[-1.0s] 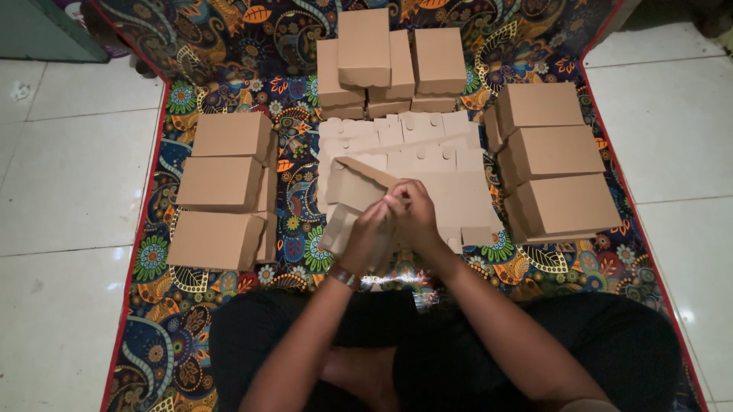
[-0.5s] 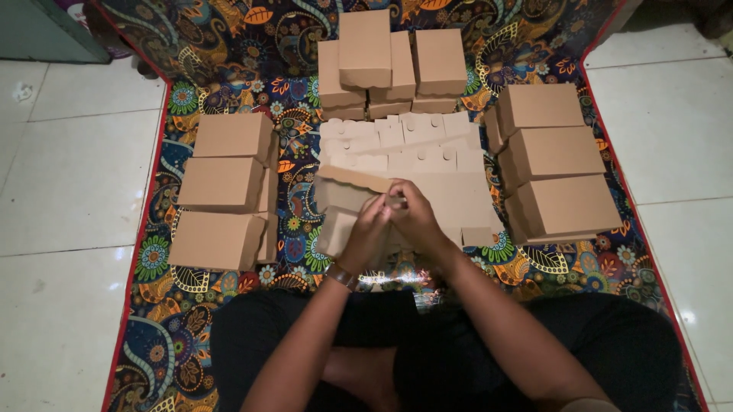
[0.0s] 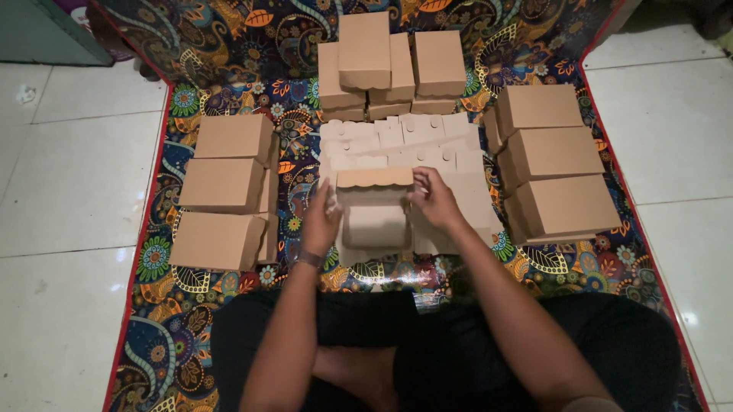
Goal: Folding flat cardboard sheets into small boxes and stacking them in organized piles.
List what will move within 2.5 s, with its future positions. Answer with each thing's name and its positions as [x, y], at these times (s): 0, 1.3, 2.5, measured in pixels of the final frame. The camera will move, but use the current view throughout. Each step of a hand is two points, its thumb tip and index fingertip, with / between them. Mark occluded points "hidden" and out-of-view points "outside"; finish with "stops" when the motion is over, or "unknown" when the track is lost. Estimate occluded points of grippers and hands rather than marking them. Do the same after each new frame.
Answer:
brown cardboard box with scalloped lid: [374, 208] [377, 218] [359, 211]
left hand: [340, 207]/[325, 177] [341, 221]/[350, 201] [326, 214]/[323, 200]
right hand: [411, 197]/[417, 169] [418, 223]/[407, 210] [377, 233]/[378, 209]

